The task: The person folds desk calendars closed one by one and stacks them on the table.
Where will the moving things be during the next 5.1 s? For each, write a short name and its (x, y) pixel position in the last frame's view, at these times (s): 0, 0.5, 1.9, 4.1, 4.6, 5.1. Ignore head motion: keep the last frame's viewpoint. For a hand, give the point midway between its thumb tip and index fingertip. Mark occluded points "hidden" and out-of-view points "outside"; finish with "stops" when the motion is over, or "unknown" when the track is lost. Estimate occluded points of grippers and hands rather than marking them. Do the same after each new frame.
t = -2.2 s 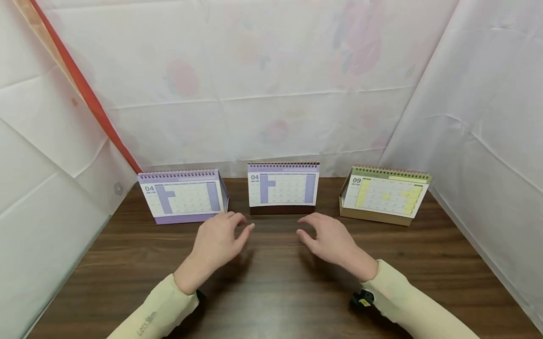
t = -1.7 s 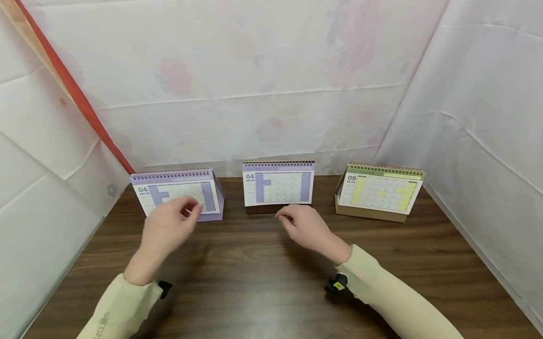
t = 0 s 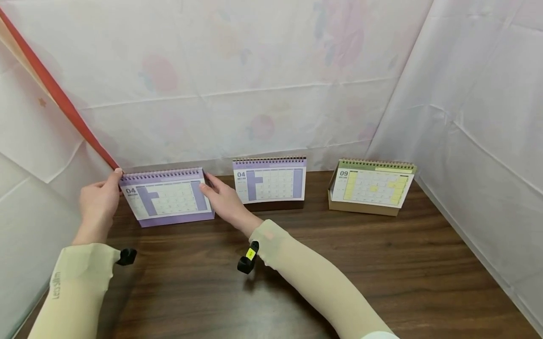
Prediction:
left hand: (107, 176) (109, 173) (115, 167) (100, 182) (112, 188) (119, 192)
right hand: (194, 177) (193, 178) (192, 169) (189, 184) (195, 190) (198, 192)

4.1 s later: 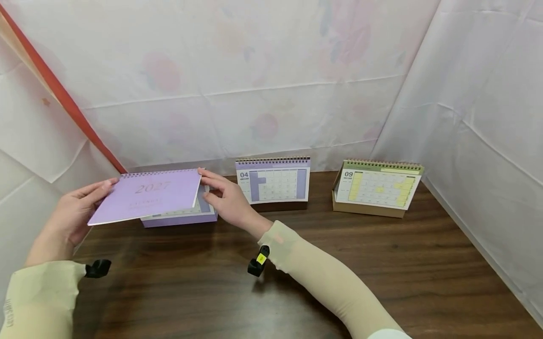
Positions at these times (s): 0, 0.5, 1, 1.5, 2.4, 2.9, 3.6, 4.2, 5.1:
purple desk calendar: (168, 198) (166, 199) (169, 199) (170, 198) (168, 202) (181, 210) (232, 211) (278, 219) (280, 230)
left hand: (102, 182) (115, 188) (121, 193) (123, 192) (121, 192) (125, 204) (180, 206) (230, 211) (234, 235)
right hand: (191, 185) (197, 191) (200, 193) (200, 189) (198, 191) (214, 196) (268, 197) (314, 209) (312, 235)

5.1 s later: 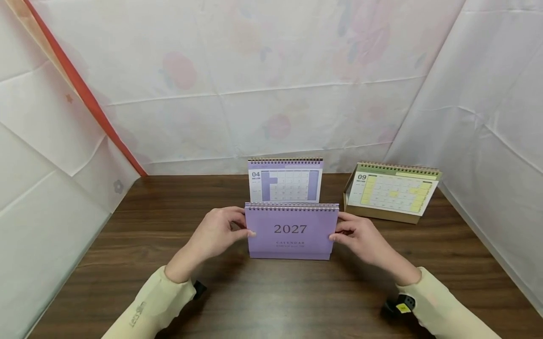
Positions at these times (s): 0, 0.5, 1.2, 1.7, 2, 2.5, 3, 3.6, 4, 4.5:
purple desk calendar: (291, 232) (292, 233) (293, 231) (295, 222) (295, 226) (292, 241) (291, 252) (293, 255) stops
left hand: (245, 235) (243, 247) (245, 244) (244, 234) (247, 230) (250, 229) (249, 243) (247, 247) (246, 250) (260, 281)
right hand: (324, 237) (324, 251) (325, 247) (329, 240) (329, 236) (323, 245) (320, 250) (322, 250) (325, 251) (314, 273)

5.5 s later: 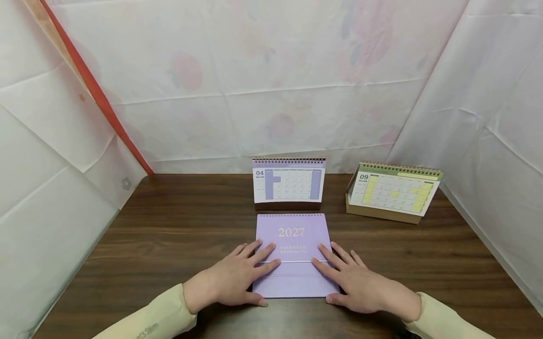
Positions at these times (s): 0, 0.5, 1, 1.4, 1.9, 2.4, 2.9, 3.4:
purple desk calendar: (294, 255) (294, 255) (294, 255) (295, 253) (298, 252) (296, 252) (280, 253) (253, 250)
left hand: (266, 282) (249, 253) (249, 249) (252, 237) (256, 235) (251, 236) (236, 236) (216, 234)
right hand: (310, 280) (320, 262) (319, 265) (320, 261) (328, 241) (325, 239) (314, 244) (285, 240)

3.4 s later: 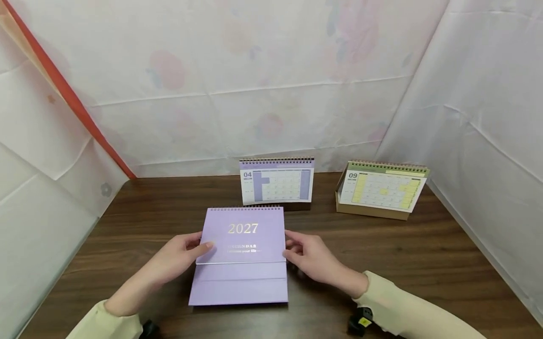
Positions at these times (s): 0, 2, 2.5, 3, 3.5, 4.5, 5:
purple desk calendar: (242, 255) (175, 235) (165, 236) stops
left hand: (203, 240) (136, 218) (159, 204) (213, 183) (234, 163) stops
right hand: (276, 243) (200, 226) (203, 222) (249, 190) (313, 159) stops

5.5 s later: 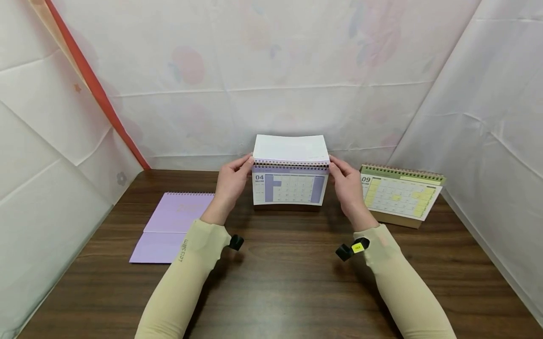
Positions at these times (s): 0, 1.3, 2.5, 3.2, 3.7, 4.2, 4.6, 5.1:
left hand: (246, 156) (246, 158) (245, 164) (245, 169) (245, 169) (247, 166) (247, 168) (247, 180)
right hand: (323, 158) (324, 163) (324, 167) (321, 168) (320, 169) (317, 171) (317, 174) (315, 181)

